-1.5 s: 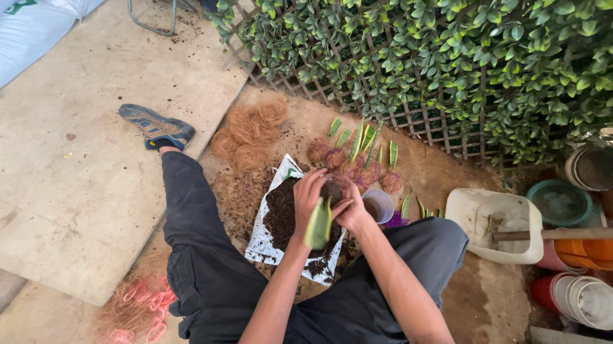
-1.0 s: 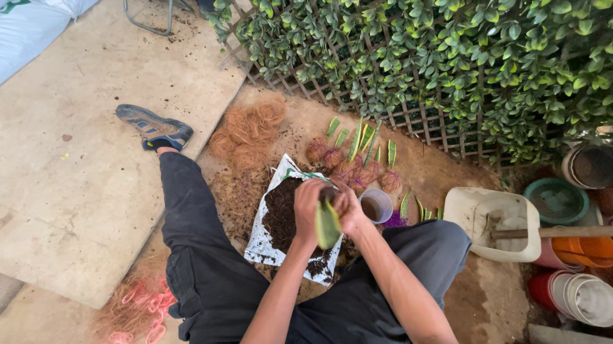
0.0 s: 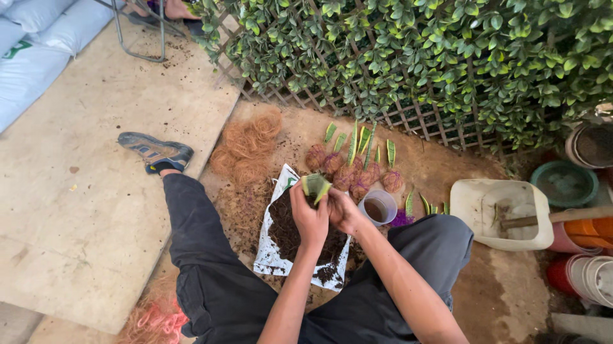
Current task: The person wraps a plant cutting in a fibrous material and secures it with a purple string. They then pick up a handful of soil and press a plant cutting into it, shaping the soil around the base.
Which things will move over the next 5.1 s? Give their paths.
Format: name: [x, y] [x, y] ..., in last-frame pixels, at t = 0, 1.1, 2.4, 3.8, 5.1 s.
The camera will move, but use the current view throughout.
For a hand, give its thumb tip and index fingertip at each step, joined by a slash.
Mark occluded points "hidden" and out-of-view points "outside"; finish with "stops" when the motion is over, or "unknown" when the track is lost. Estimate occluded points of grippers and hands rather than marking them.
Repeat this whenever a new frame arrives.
snake plant cutting with dark soil ball: [315, 192] [307, 187] [330, 202] [329, 206] [322, 202]
left hand: [326, 193]/[309, 180] [324, 188]/[313, 182] [335, 196]/[323, 191] [333, 195]/[320, 186] [332, 201]/[319, 191]

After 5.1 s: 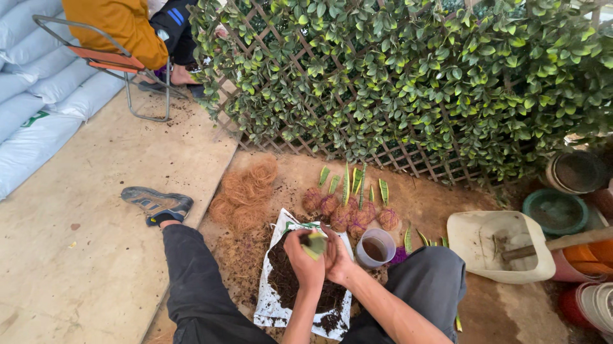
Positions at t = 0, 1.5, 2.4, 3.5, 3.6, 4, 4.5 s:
snake plant cutting with dark soil ball: [313, 244] [324, 256] [317, 246] [318, 220] [314, 214] [306, 214] [292, 228]
left hand: [322, 242]/[308, 233] [321, 243]/[315, 240] [329, 236]/[320, 232] [303, 231]/[295, 216] [287, 230]/[293, 216] [289, 226]/[295, 216] [294, 234]/[289, 224]
right hand: [324, 227]/[313, 234] [321, 231]/[311, 233] [321, 224]/[311, 229] [330, 214]/[315, 215] [330, 215]/[313, 214] [325, 212]/[304, 212] [304, 236]/[297, 224]

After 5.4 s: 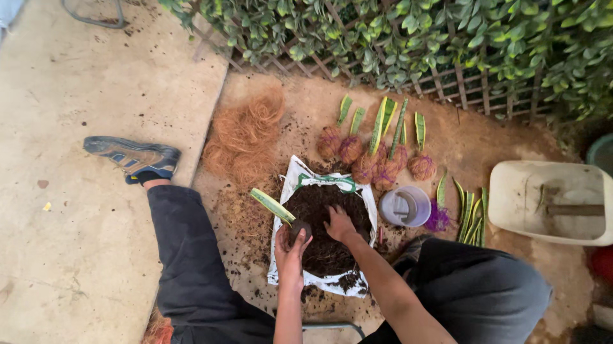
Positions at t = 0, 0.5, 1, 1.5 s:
snake plant cutting with dark soil ball: [295, 226] [298, 221] [313, 198] [350, 212]
left hand: [303, 231]/[290, 222] [305, 227]/[294, 216] [318, 206]/[305, 195] [373, 235]/[349, 215]
right hand: [323, 222]/[328, 203] [321, 212]/[324, 214] [329, 184]/[321, 191] [360, 196]/[345, 197]

